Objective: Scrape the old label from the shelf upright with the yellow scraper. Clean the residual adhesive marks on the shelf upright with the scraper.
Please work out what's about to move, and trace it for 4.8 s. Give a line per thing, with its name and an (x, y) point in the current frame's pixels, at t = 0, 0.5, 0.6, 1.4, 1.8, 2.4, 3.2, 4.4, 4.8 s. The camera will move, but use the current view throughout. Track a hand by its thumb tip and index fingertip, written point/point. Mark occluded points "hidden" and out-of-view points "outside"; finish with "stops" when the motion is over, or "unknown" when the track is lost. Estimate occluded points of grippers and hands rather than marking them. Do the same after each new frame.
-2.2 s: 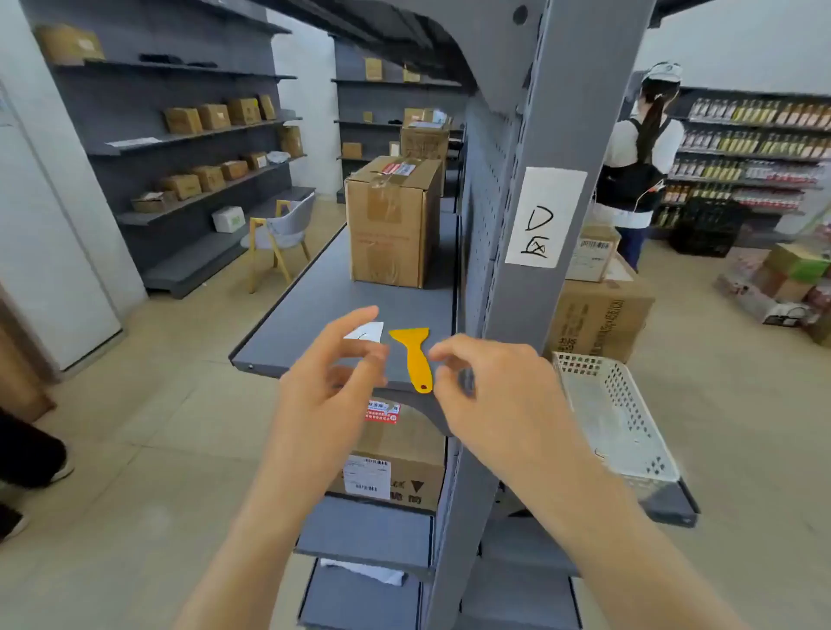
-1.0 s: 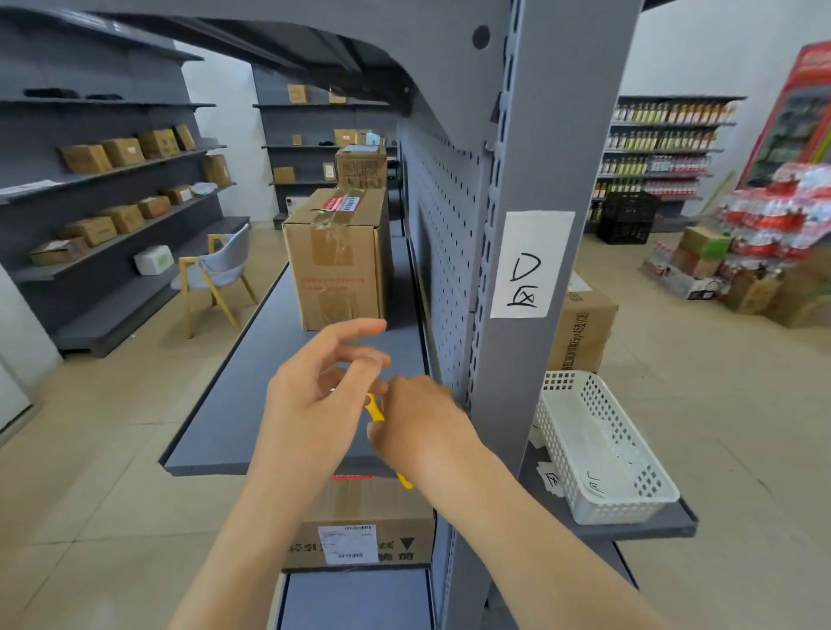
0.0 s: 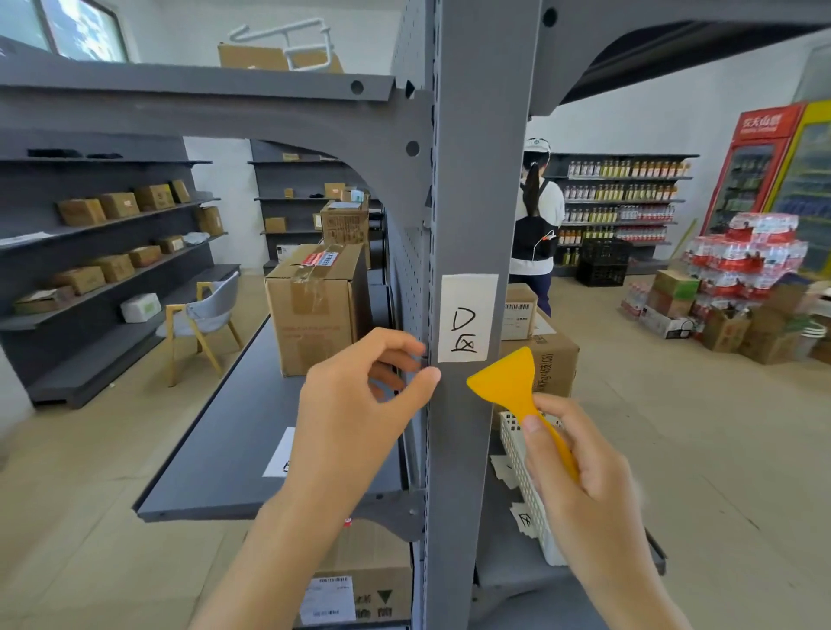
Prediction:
yellow plastic scraper: (525, 408) (534, 398) (534, 396) (517, 355) (535, 343) (574, 360) (676, 392) (592, 460) (608, 459)
white label marked D区: (467, 318) (467, 318) (466, 318) (468, 315) (470, 308) (487, 313) (597, 365) hidden hidden
left hand: (433, 371)/(427, 350) (438, 363)/(446, 348) (429, 366)/(440, 355) (452, 348)/(446, 341) (460, 337)/(455, 329) (488, 352)/(485, 348) (544, 388)/(559, 376) (593, 461)/(610, 447) (578, 475)/(597, 456)
right hand: (533, 425)/(511, 411) (536, 412)/(516, 410) (539, 413)/(514, 403) (465, 375)/(496, 390) (492, 346)/(487, 330) (523, 355)/(514, 338) (619, 388)/(649, 438) (594, 487)/(579, 481) (606, 472)/(597, 467)

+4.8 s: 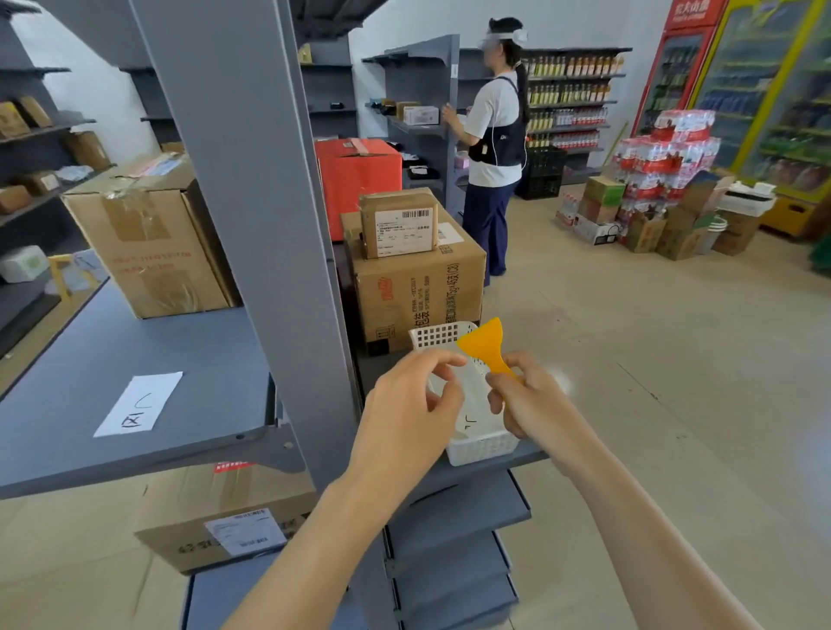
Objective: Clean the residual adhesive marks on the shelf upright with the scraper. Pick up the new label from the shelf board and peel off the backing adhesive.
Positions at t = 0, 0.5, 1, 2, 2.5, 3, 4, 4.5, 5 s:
yellow plastic scraper: (495, 360) (314, 343) (68, 326) (71, 328) outside (53, 313) outside (41, 371) (73, 365)
left hand: (454, 381)/(472, 359) (285, 305)/(314, 368) (154, 271)/(189, 371) (161, 256)/(207, 345) (173, 270)/(230, 352) (129, 291)/(203, 368) (131, 384)/(151, 382) (116, 399)/(97, 352) (110, 416)/(116, 431)
right hand: (492, 374)/(486, 370) (387, 342)/(368, 338) (306, 335)/(284, 334) (294, 347)/(268, 376) (277, 234)/(238, 270) (293, 337)/(263, 368) (203, 397)/(163, 428) (184, 361)/(181, 331) (194, 360)/(201, 344)

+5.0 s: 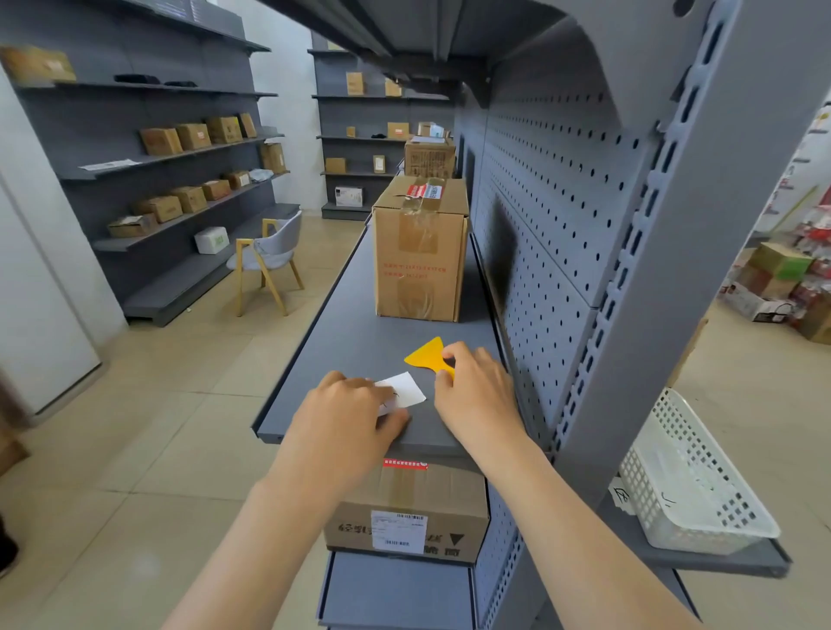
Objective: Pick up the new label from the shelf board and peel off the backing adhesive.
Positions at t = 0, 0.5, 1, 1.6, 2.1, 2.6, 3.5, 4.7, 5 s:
yellow plastic scraper: (438, 362) (496, 391) stops
white label marked C区: (396, 392) (406, 396) (533, 333) (541, 293) (635, 322) (702, 307) (696, 308) outside outside
white label backing paper: hidden hidden hidden hidden hidden hidden hidden (730, 350) outside
left hand: (402, 404)/(382, 416) (359, 426)/(384, 407) (490, 347)/(493, 317) (470, 296)/(418, 231) (557, 323)/(574, 288) (558, 329)/(585, 286) (555, 335)/(573, 298) (575, 309)/(605, 326) (660, 344)/(697, 364)
right hand: (447, 369)/(445, 355) (432, 342)/(435, 357) (486, 323)/(497, 359) (538, 307)/(520, 321) (557, 311)/(530, 322) (569, 322)/(531, 321) (556, 325)/(533, 330) (779, 350)/(771, 364) outside

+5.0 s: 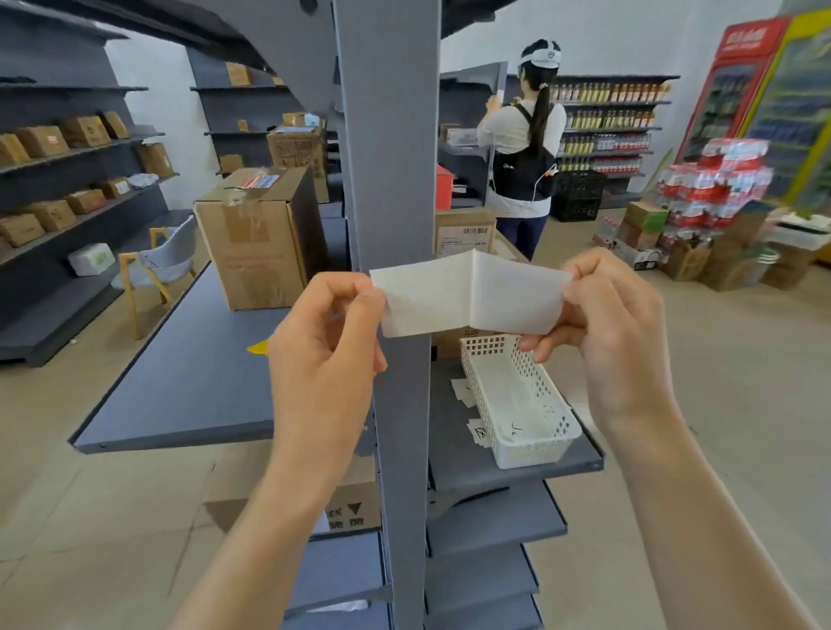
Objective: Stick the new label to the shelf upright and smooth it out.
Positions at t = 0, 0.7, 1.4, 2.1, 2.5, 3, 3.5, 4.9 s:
white label marked C区: (423, 296) (549, 334) (529, 295) (436, 214) (393, 233) stops
white label backing paper: (519, 295) (537, 408) (588, 383) hidden hidden hidden hidden hidden
left hand: (370, 290)/(391, 302) (505, 328)/(518, 332) (499, 290)/(502, 291) (397, 211)/(398, 221) (358, 231)/(363, 239) (357, 231)/(361, 239) (359, 229)/(359, 236) (362, 202)/(343, 193)
right hand: (566, 289)/(556, 304) (540, 397)/(545, 407) (563, 264)/(549, 316) (463, 219)/(461, 261) (420, 223)/(425, 264) (418, 222)/(430, 261) (415, 223)/(428, 261) (411, 188)/(434, 207)

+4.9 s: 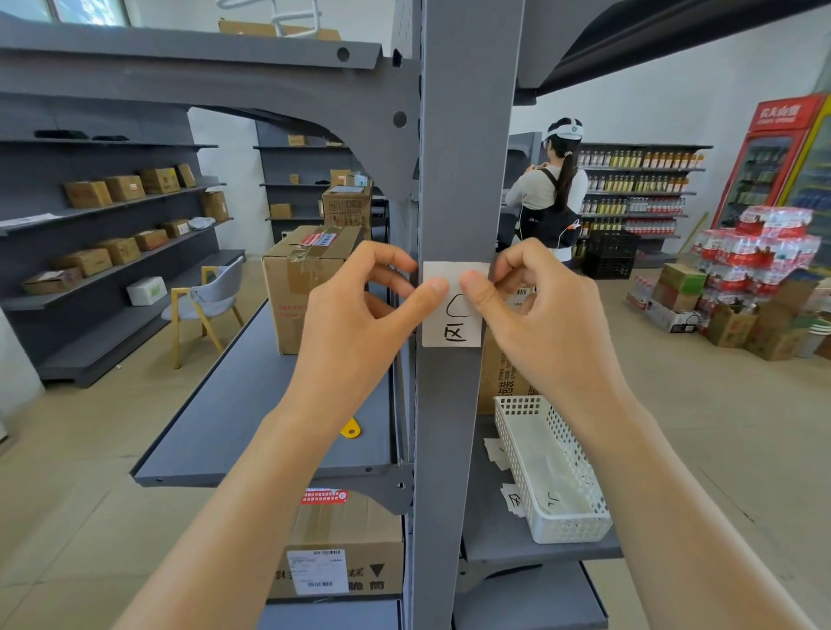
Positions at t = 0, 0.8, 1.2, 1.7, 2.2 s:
left hand: (431, 277)/(414, 268) (444, 326)/(415, 273) (441, 337)/(413, 273) (447, 268)/(415, 270) (428, 260)/(413, 267)
right hand: (476, 267)/(493, 282) (458, 316)/(490, 293) (459, 331)/(488, 292) (474, 268)/(496, 295) (485, 256)/(498, 289)

